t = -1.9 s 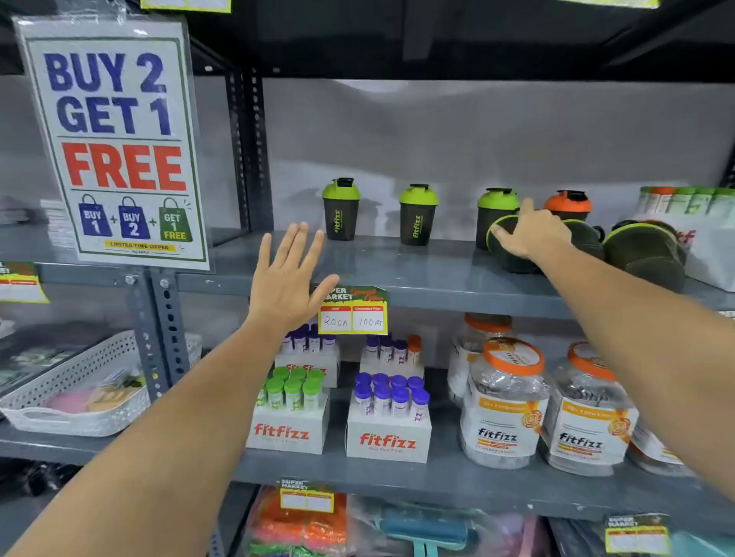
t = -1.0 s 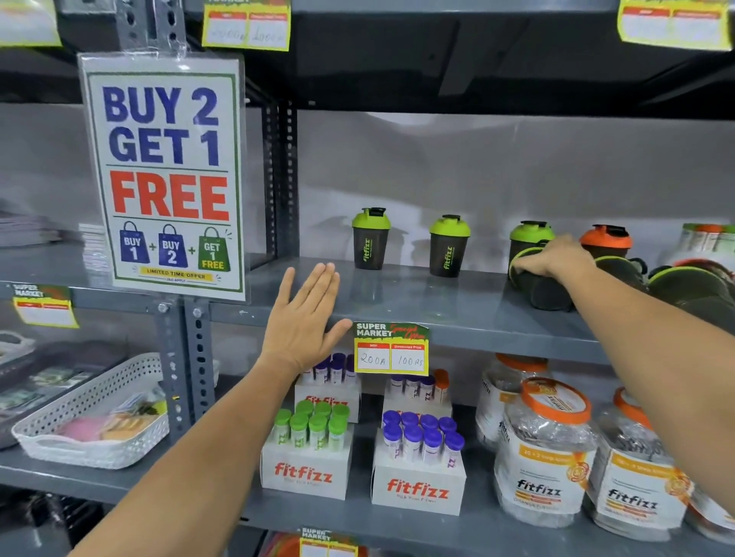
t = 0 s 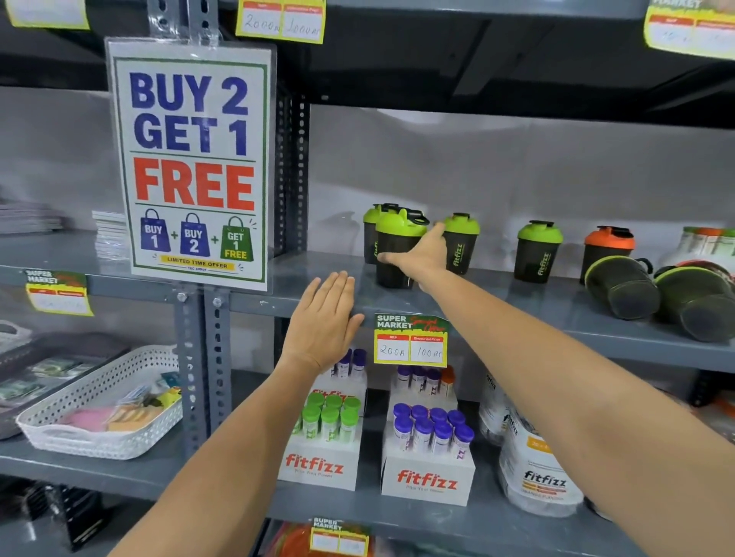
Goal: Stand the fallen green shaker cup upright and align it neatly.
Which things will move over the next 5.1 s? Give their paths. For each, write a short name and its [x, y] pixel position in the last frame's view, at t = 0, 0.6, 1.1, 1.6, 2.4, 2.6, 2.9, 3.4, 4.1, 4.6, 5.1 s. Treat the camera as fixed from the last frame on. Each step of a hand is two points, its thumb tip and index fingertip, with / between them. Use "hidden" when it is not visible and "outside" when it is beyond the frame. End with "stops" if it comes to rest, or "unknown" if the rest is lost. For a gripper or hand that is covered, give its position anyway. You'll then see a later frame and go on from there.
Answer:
black shaker cup with green lid: [696, 302] [696, 302] [696, 302] [696, 302] [696, 302] [696, 302] [696, 302] [696, 302] [696, 302] [696, 302] [722, 305]
left hand: [358, 311]/[342, 286] [357, 310]/[342, 283] [357, 310]/[343, 284] [357, 309]/[342, 283] [357, 309]/[343, 283] [357, 309]/[343, 283] [358, 308]/[343, 283] [359, 305]/[342, 285] [420, 294]/[405, 259] [617, 328]/[587, 281] [627, 337]/[596, 291]
right hand: [377, 254]/[431, 226] [395, 171]/[440, 188] [365, 217]/[402, 210] [379, 219]/[394, 208] [380, 227]/[390, 210] [361, 221]/[381, 205] [364, 227]/[395, 209] [376, 230]/[384, 211] [440, 221]/[458, 200] [649, 242]/[689, 233] [659, 270]/[707, 273]

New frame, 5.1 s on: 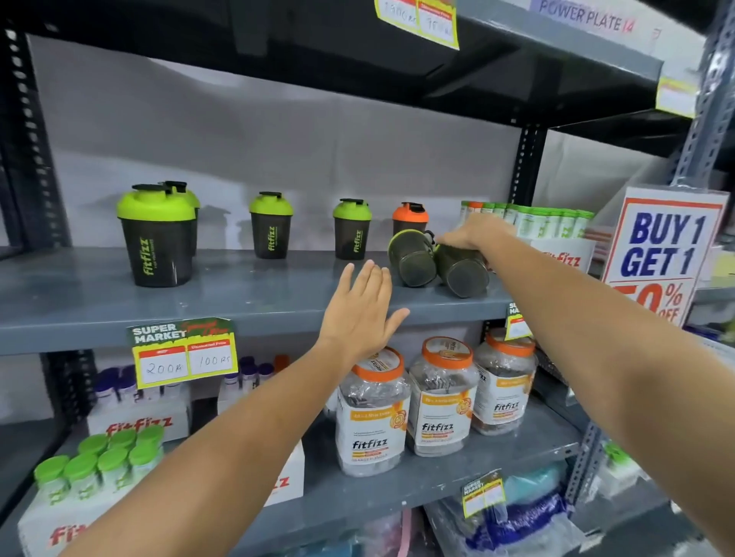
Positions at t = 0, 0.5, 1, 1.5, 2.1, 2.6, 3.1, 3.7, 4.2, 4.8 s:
black shaker cup with green lid: [462, 269] [476, 259] [382, 208] [245, 222] [248, 241] [253, 240] [258, 240] stops
left hand: [405, 306]/[383, 266] [398, 302]/[371, 270] [297, 280]/[262, 254] [185, 302]/[156, 274] [181, 307]/[156, 310] [182, 311]/[155, 306] stops
right hand: [434, 240]/[467, 240] [444, 238]/[471, 241] [362, 190]/[397, 177] [235, 209]/[286, 181] [229, 211]/[301, 190] [237, 206]/[273, 196] [237, 210]/[275, 203] [254, 214]/[257, 199] [233, 215]/[265, 195] [216, 213]/[267, 195]

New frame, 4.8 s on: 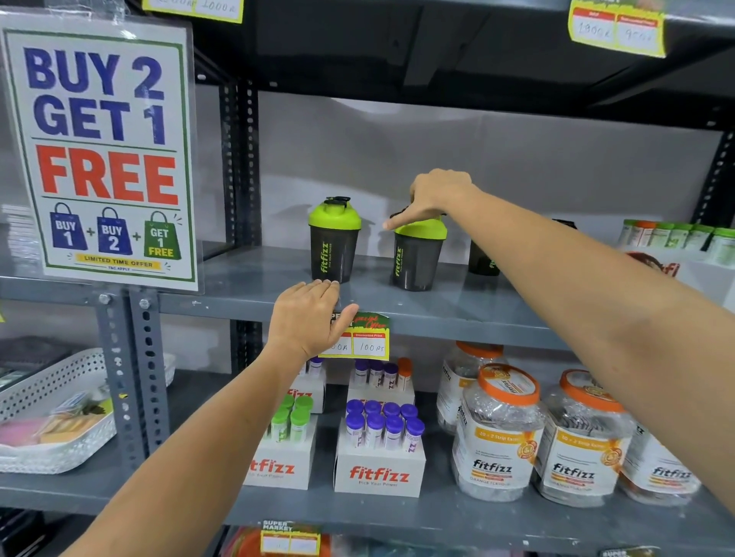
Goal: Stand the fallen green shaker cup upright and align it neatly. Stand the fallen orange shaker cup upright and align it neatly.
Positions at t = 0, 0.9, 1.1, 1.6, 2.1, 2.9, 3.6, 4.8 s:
black shaker cup with green lid: [564, 282] [564, 282] [564, 282] [564, 282] [603, 283] [596, 275] [555, 255] [544, 261]
left hand: [351, 304]/[328, 296] [353, 304]/[331, 302] [397, 292]/[367, 272] [565, 322]/[526, 285] [559, 334]/[512, 325] [557, 332]/[508, 318] stops
right hand: [383, 225]/[424, 211] [418, 225]/[430, 196] [480, 216]/[504, 200] [594, 243]/[629, 249] [578, 242]/[611, 251] [555, 270]/[579, 272] [524, 258]/[538, 221] [506, 231]/[532, 221]

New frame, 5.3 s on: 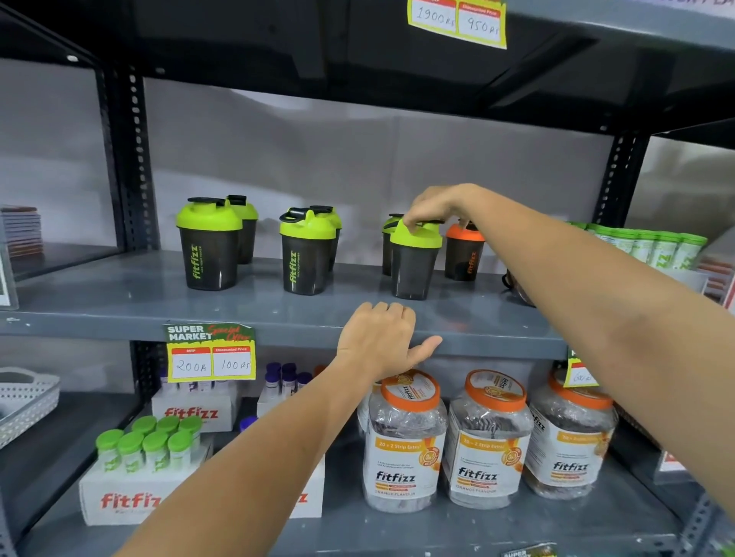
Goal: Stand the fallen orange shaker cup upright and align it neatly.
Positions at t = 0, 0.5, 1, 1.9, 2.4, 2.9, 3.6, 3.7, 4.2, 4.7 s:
black shaker cup with orange lid: [518, 289] [518, 289] [518, 289] [518, 289] [518, 289] [518, 289] [578, 278] [579, 280] [555, 261] [540, 267]
left hand: [438, 335]/[400, 323] [437, 331]/[400, 317] [438, 333]/[399, 325] [438, 331]/[400, 324] [433, 334]/[397, 329] [510, 321]/[466, 310] [515, 326]/[468, 316] stops
right hand: [407, 229]/[415, 225] [401, 239]/[418, 222] [404, 248]/[407, 218] [418, 247]/[405, 220] [425, 234]/[423, 201] [549, 222]/[582, 235] [521, 261]/[530, 272] [519, 264]/[529, 273] [493, 241]/[514, 223] [476, 254]/[518, 216]

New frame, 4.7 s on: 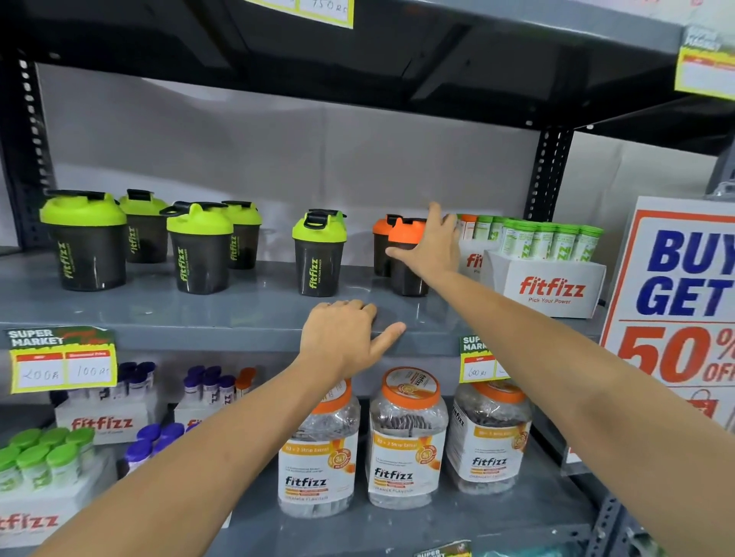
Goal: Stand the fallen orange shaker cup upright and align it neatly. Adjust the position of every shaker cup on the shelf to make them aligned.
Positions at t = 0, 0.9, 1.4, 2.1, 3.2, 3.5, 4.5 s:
left hand: [400, 322]/[368, 314] [400, 320]/[368, 310] [399, 321]/[367, 310] [400, 321]/[369, 309] [392, 322]/[365, 315] [225, 291]/[229, 296] [70, 287]/[71, 260]
right hand: [386, 249]/[429, 209] [378, 231]/[417, 219] [402, 237]/[412, 225] [398, 250]/[402, 220] [383, 227]/[396, 210] [300, 229]/[317, 240] [68, 282]/[114, 259]

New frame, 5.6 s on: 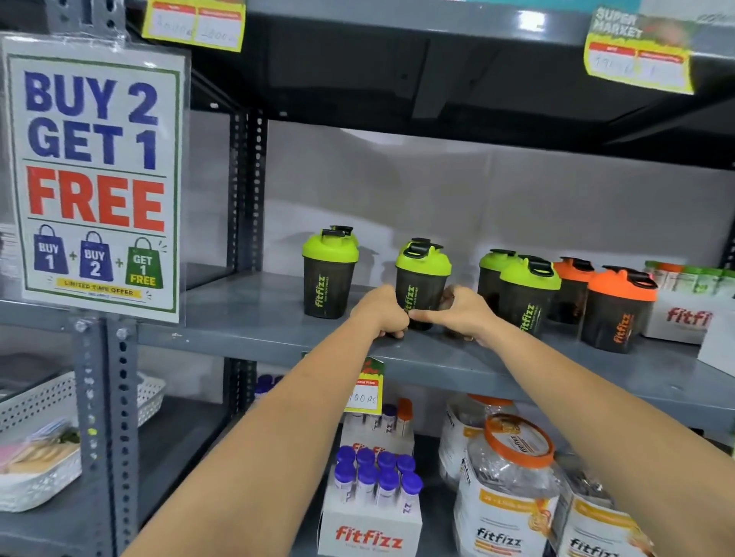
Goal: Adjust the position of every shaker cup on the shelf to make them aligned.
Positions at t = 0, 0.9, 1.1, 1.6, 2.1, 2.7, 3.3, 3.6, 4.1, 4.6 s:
black shaker cup with green lid: [527, 295] [527, 295] [527, 295] [527, 295] [524, 299] [527, 300] [547, 300] stops
left hand: [400, 333]/[400, 316] [417, 325]/[405, 322] [415, 327]/[399, 326] [509, 347]/[494, 336] [504, 324]/[501, 307] [509, 324]/[501, 316] [589, 343]/[580, 350] [614, 347]/[581, 327] stops
right hand: [407, 311]/[431, 306] [425, 315]/[427, 303] [428, 318]/[431, 308] [552, 343]/[561, 349] [538, 324]/[534, 311] [539, 327]/[531, 314] [638, 361]/[632, 363] [653, 345]/[658, 340] [623, 350]/[616, 329] [625, 352]/[617, 332]

